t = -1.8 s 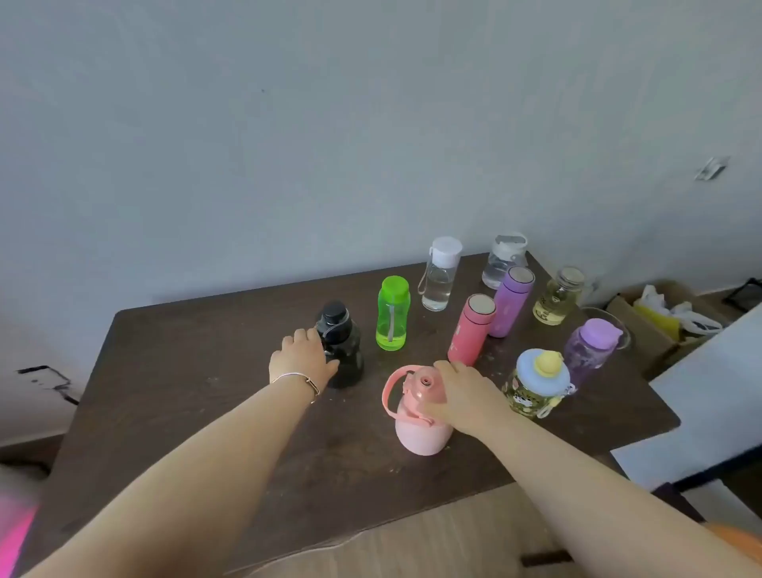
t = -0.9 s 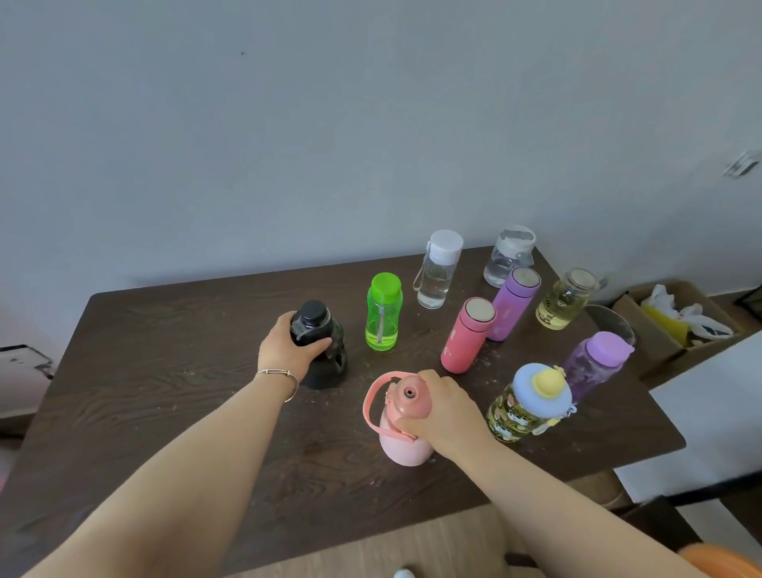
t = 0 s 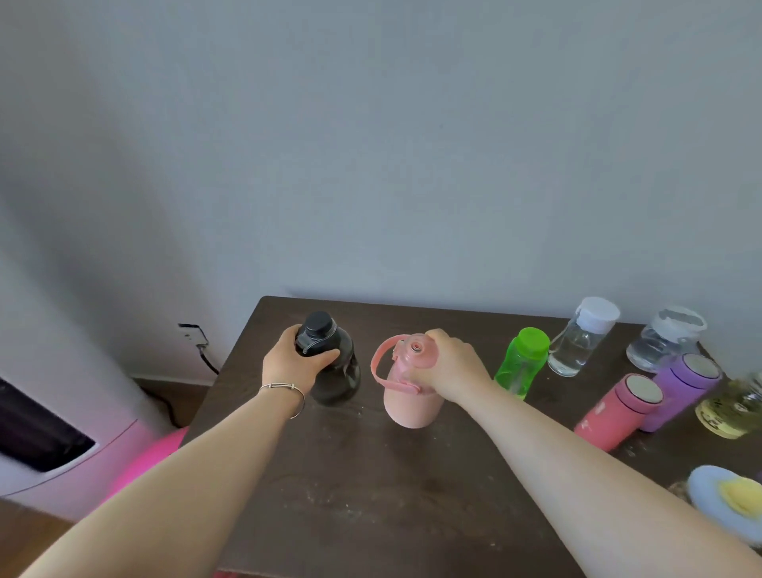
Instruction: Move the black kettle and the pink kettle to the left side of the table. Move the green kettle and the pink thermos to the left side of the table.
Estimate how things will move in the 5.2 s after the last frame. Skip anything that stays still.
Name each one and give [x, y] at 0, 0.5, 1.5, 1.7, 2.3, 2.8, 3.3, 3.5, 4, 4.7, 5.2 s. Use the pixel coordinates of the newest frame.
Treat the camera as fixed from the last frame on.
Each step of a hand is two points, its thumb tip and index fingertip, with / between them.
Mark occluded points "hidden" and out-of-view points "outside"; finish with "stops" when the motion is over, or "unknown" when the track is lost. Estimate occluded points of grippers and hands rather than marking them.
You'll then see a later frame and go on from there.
black water jug: [330, 360] [260, 326] [276, 292] stops
pink kettle with handle: [413, 383] [340, 345] [335, 300] stops
left hand: [336, 350]/[311, 327] [262, 317]/[247, 293] [278, 281]/[263, 267] [280, 281]/[265, 268] [280, 283]/[264, 268] [264, 295]/[254, 260] [272, 329]/[265, 288] [287, 337]/[282, 293] [420, 369]/[415, 315] [529, 375]/[519, 322] [536, 367]/[517, 324]
right hand: [403, 372]/[423, 347] [321, 323]/[350, 311] [320, 284]/[338, 272] [322, 285]/[339, 274] [319, 289]/[342, 271] [328, 304]/[335, 275] [340, 340]/[359, 307] [370, 342]/[392, 309] [502, 379]/[526, 344] [631, 403]/[659, 373] [616, 401]/[654, 385]

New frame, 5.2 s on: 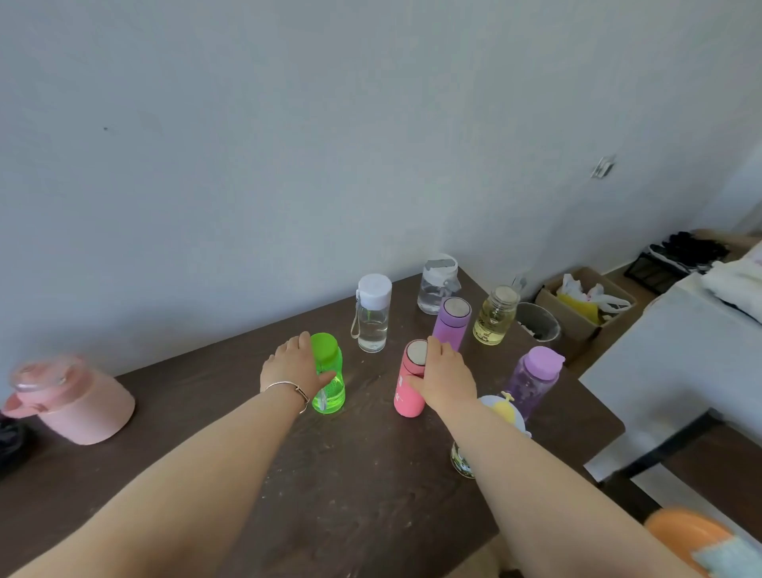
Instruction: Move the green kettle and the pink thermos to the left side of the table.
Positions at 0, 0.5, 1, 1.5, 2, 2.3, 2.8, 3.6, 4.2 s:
green plastic bottle: [327, 373] [327, 373] [299, 384] [181, 476] [16, 566] outside outside outside outside
pink thermos: [411, 379] [411, 380] [389, 380] [301, 406] [204, 440] [136, 465] [77, 476] [76, 459] [69, 463]
left hand: [335, 371]/[305, 334] [335, 374]/[311, 351] [310, 383]/[278, 360] [196, 462]/[143, 447] [43, 538]/outside outside outside outside outside
right hand: [407, 372]/[431, 341] [405, 376]/[424, 347] [382, 381]/[398, 346] [292, 419]/[305, 367] [169, 466]/[189, 400] [74, 500]/[107, 429] outside/[35, 447] [2, 482]/[36, 419] outside/[18, 414]

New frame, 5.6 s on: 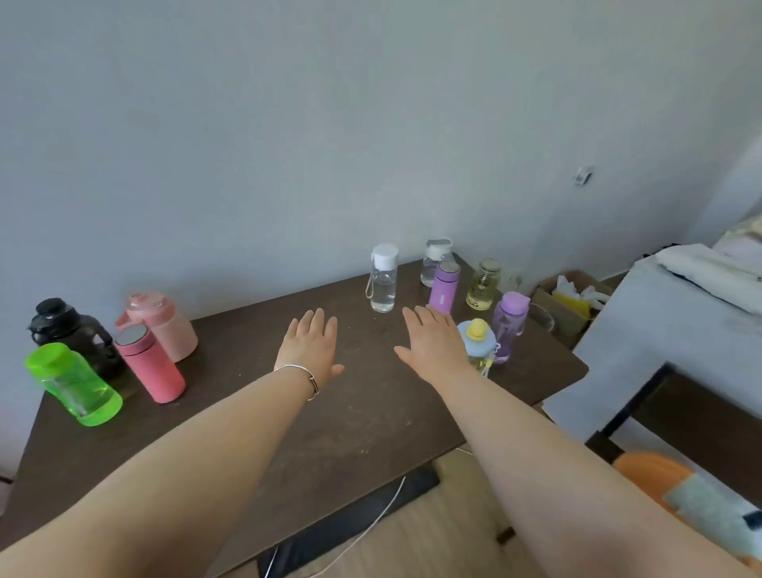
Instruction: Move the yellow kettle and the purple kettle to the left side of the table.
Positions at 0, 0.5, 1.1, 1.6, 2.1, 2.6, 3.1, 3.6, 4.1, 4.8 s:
yellow patterned bottle with blue lid: [477, 347] [477, 347] [465, 362] [466, 362] [462, 362] [435, 357] [356, 364] [184, 406] [45, 443] [44, 434]
translucent purple bottle: [507, 325] [507, 325] [507, 325] [507, 321] [507, 319] [499, 331] [427, 345] [273, 374] [151, 402] [139, 403]
left hand: [342, 364]/[329, 313] [456, 361]/[439, 311] [484, 361]/[471, 316] [478, 363]/[471, 320] [474, 365]/[466, 322] [452, 359]/[434, 319] [371, 366]/[340, 329] [192, 408]/[160, 368] [53, 444]/[11, 406] [60, 434]/[19, 407]
right hand: [396, 346]/[408, 308] [517, 340]/[531, 310] [510, 321]/[540, 294] [499, 318]/[523, 299] [498, 316]/[522, 296] [488, 328]/[510, 303] [416, 344]/[435, 311] [258, 374]/[284, 333] [126, 408]/[162, 359] [113, 411]/[142, 366]

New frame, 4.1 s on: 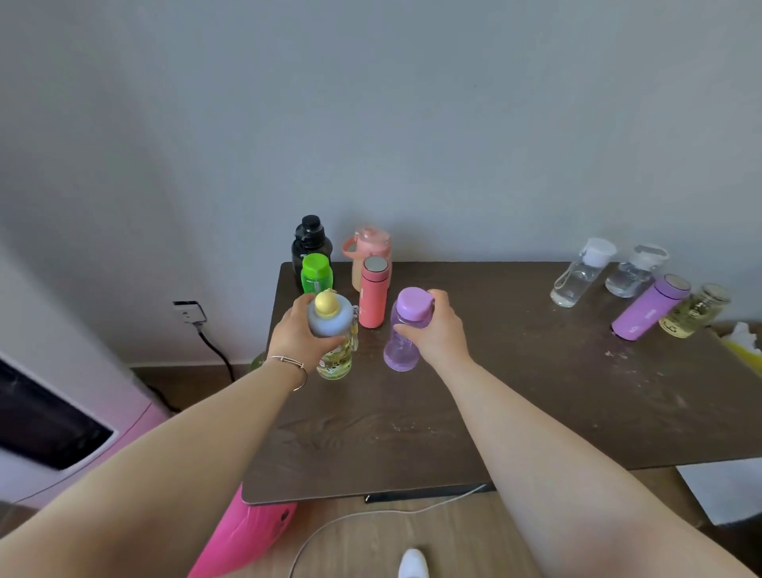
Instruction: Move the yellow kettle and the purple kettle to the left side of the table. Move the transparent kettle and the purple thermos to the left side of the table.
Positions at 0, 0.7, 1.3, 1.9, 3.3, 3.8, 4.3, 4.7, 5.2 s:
yellow patterned bottle with blue lid: [333, 335] [317, 328] [320, 327] hidden [315, 319] stops
translucent purple bottle: [407, 329] [374, 323] stops
tall clear bottle with white cap: [582, 273] [582, 273] [582, 273] [582, 273] [582, 273] [582, 273] [589, 270] [597, 270] [613, 275]
purple thermos: [650, 307] [650, 307] [650, 307] [650, 307] [650, 307] [650, 307] [649, 306] [654, 301] [666, 298]
left hand: [345, 338]/[317, 298] [327, 330]/[300, 298] [330, 331]/[302, 293] [346, 335]/[336, 285] [611, 310]/[601, 266] [623, 270]/[605, 234] [607, 267]/[580, 247] [616, 265]/[587, 248] [626, 270]/[595, 252]
right hand: [395, 327]/[423, 295] [361, 324]/[383, 294] [362, 332]/[386, 295] [397, 339]/[406, 298] [679, 329]/[691, 298] [667, 304]/[693, 275] [650, 294]/[673, 286] [656, 291]/[680, 282] [664, 288]/[685, 276]

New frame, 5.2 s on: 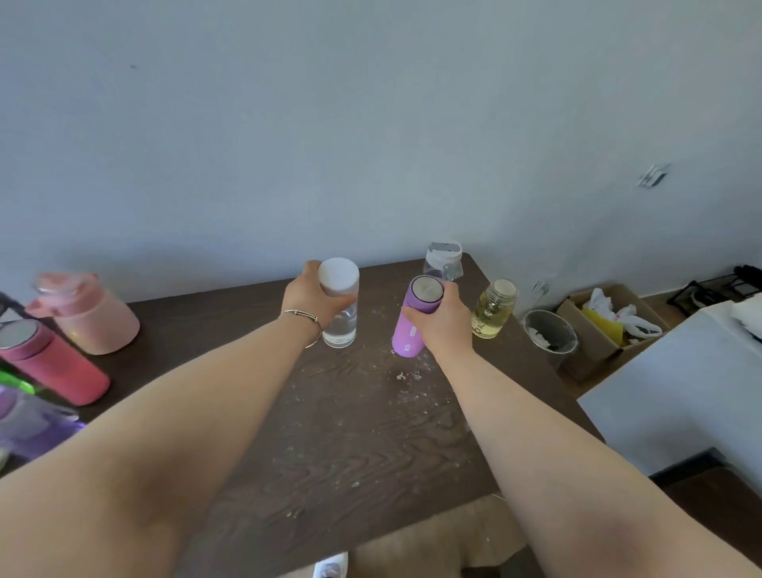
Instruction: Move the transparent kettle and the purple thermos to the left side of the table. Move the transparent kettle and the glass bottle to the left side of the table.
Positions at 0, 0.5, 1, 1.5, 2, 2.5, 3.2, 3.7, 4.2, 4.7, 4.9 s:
tall clear bottle with white cap: [339, 303] [250, 377] [64, 465] outside outside outside stops
purple thermos: [416, 317] [356, 373] [210, 440] [19, 513] [1, 502] outside outside outside stops
left hand: [355, 293]/[326, 273] [258, 371]/[222, 343] [37, 476]/outside outside outside outside outside outside [150, 438]/[138, 370] [381, 375]/[368, 323] [417, 355]/[409, 308]
right hand: [403, 309]/[432, 289] [342, 373]/[373, 340] [167, 450]/[218, 403] outside/[6, 477] outside outside outside [26, 517]/[50, 452] [263, 454]/[285, 400] [476, 389]/[489, 348] [503, 370]/[518, 334]

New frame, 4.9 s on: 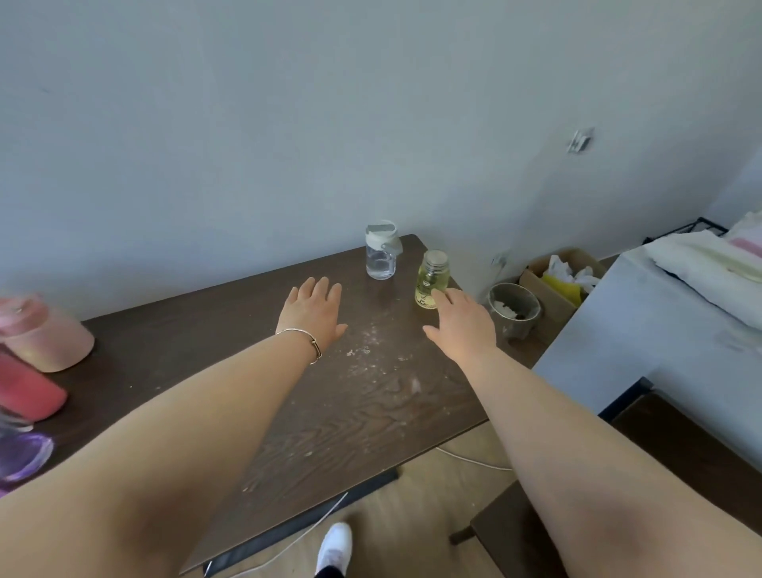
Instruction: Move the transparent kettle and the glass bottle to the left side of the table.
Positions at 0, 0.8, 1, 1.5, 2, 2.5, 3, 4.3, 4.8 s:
short clear bottle with grey-strap lid: [381, 249] [381, 249] [386, 249] [383, 251] [361, 273] [283, 323] [131, 422] outside outside
yellowish glass bottle: [432, 279] [432, 279] [434, 283] [435, 284] [421, 292] [369, 329] [265, 388] outside outside
left hand: [345, 322]/[334, 281] [394, 247]/[374, 219] [395, 246]/[373, 220] [394, 246]/[375, 226] [377, 268]/[346, 243] [302, 318]/[257, 289] [128, 422]/[79, 387] outside outside
right hand: [425, 325]/[436, 292] [423, 277]/[449, 249] [422, 273]/[448, 255] [421, 272]/[446, 262] [406, 283]/[431, 269] [350, 331]/[374, 303] [220, 407]/[258, 365] outside outside

